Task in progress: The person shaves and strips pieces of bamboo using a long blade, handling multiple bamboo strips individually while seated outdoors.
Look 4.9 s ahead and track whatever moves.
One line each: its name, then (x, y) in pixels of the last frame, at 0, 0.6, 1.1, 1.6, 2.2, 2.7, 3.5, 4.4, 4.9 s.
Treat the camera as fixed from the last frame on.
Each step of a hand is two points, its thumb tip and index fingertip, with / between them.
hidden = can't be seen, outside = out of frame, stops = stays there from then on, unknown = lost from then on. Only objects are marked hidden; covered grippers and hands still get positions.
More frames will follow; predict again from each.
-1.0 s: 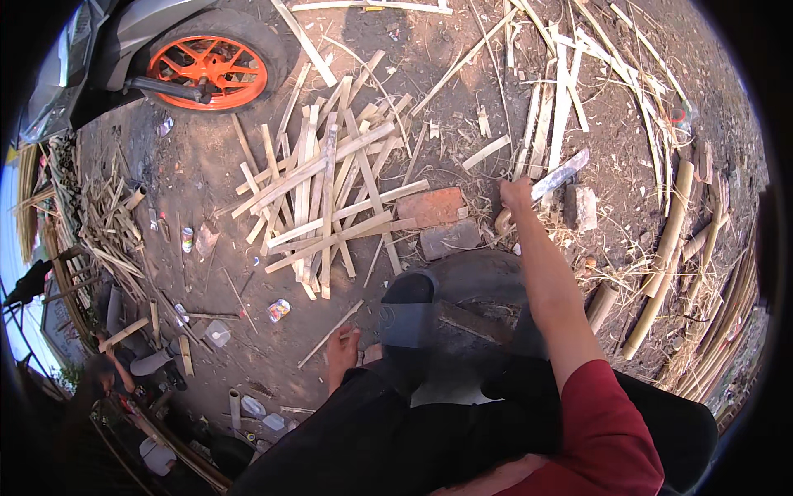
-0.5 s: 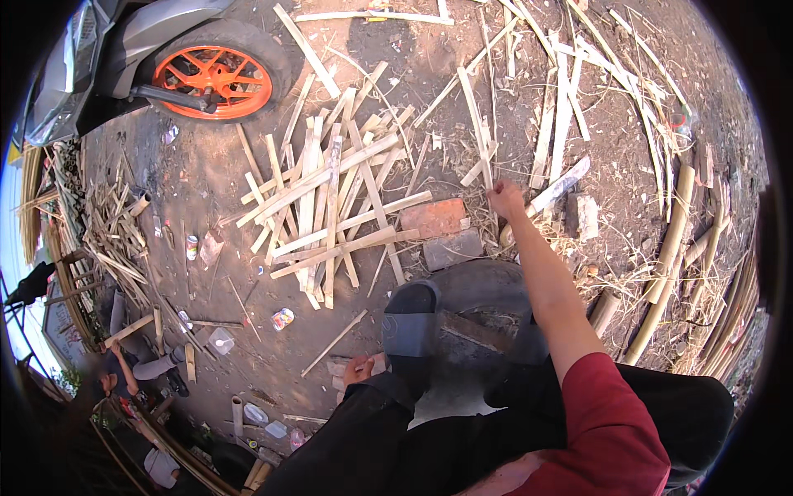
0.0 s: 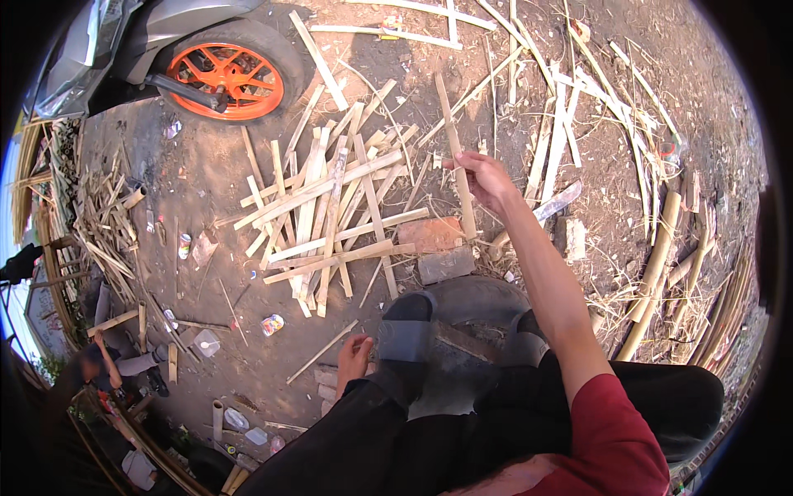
flat bamboo strip: (455, 155) (480, 139) (446, 206) (444, 210) (690, 224) (680, 272) (680, 272) hidden hidden
wide pale bamboo strip: (556, 143) (556, 143) (556, 143) (556, 143) (556, 143) (556, 143) (565, 142) (530, 129) (517, 126)
left hand: (367, 340)/(365, 337) (377, 306)/(376, 304) (387, 281)/(385, 279) (387, 297)/(389, 297) (368, 310)/(365, 310) (336, 338)/(336, 338) (357, 366)/(356, 362) stops
right hand: (457, 156)/(452, 158) (468, 181)/(470, 173) (423, 236)/(426, 231) (417, 250)/(418, 245) (659, 249)/(663, 256) (518, 195)/(543, 184) (527, 196)/(554, 195) (522, 187)/(542, 184) (494, 193)/(510, 185)

